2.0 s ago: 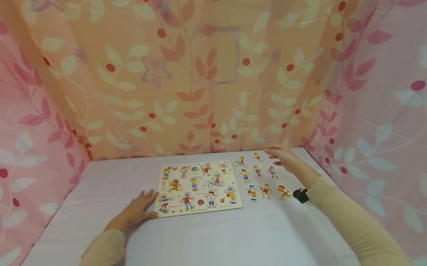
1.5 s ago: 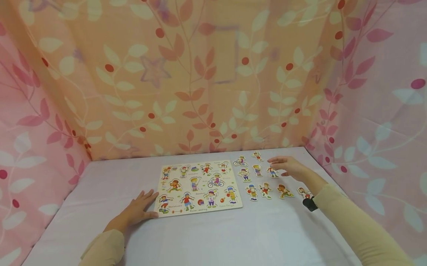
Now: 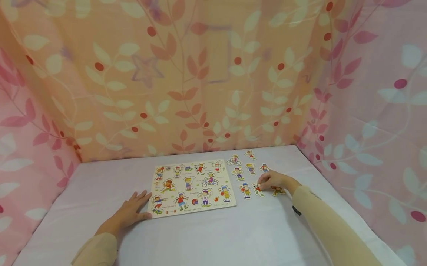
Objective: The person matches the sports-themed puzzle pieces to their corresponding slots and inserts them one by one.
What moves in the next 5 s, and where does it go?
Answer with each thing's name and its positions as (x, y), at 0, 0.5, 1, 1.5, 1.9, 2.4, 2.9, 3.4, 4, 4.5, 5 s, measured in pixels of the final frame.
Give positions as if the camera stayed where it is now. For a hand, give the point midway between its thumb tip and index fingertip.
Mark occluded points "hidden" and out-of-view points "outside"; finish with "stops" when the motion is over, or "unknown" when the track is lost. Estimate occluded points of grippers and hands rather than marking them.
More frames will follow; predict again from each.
red-shirted soccer player puzzle piece: (258, 189) (258, 189) (257, 181) (251, 177) (243, 174) (237, 173) (230, 171) (222, 171) (211, 170) (203, 170) (200, 169)
right hand: (258, 188) (259, 187) (257, 180) (251, 175) (243, 172) (236, 172) (229, 170) (223, 169) (211, 167) (204, 167) (200, 167)

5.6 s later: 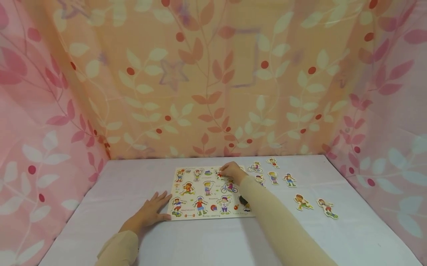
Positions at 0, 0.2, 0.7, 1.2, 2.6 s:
right hand: (219, 173) (221, 172) (236, 163) (250, 158) unknown

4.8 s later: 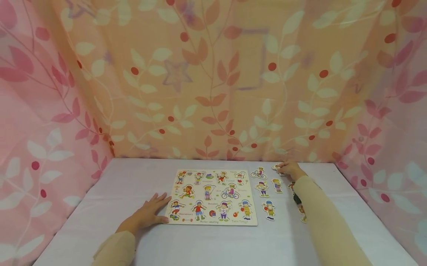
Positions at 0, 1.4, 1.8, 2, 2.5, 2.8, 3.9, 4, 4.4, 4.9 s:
small red-shorts athlete puzzle piece: (278, 169) (277, 173) (272, 173) (266, 173) (256, 176) (249, 178) (238, 178) stops
right hand: (278, 171) (275, 174) (271, 174) (267, 174) (257, 177) (250, 178) (237, 180) stops

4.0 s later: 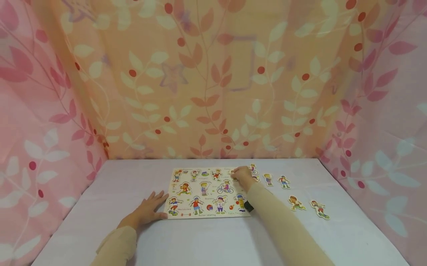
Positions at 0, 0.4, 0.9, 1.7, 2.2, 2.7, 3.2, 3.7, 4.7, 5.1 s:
yellow-shirted runner puzzle piece: (296, 203) (296, 203) (296, 203) (296, 203) (296, 203) (296, 203) (296, 203) (296, 203) (291, 195) (286, 191)
right hand: (231, 176) (232, 177) (232, 177) (253, 172) (273, 182) (290, 193) (297, 199) (296, 204) (292, 197) (286, 194)

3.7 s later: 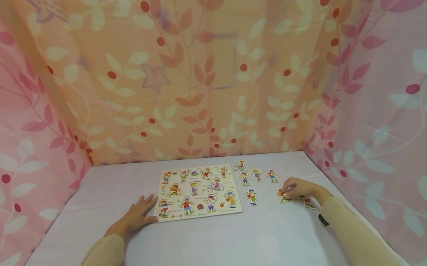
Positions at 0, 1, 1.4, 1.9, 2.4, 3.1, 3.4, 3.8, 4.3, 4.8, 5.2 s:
yellow-shirted runner puzzle piece: (284, 196) (280, 189) (275, 185) (264, 180) (251, 179) (237, 180) (229, 182) (221, 184) (211, 187) (199, 189) (194, 191)
right hand: (284, 197) (280, 191) (274, 188) (263, 182) (251, 181) (235, 182) (229, 184) (221, 186) (210, 188) (198, 191) (192, 192)

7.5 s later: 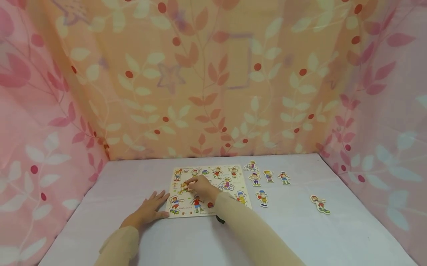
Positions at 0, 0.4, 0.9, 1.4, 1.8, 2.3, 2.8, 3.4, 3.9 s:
right hand: (185, 185) (198, 174) (216, 171) (241, 164) (255, 162) (270, 164) (270, 171) (268, 176) (269, 177)

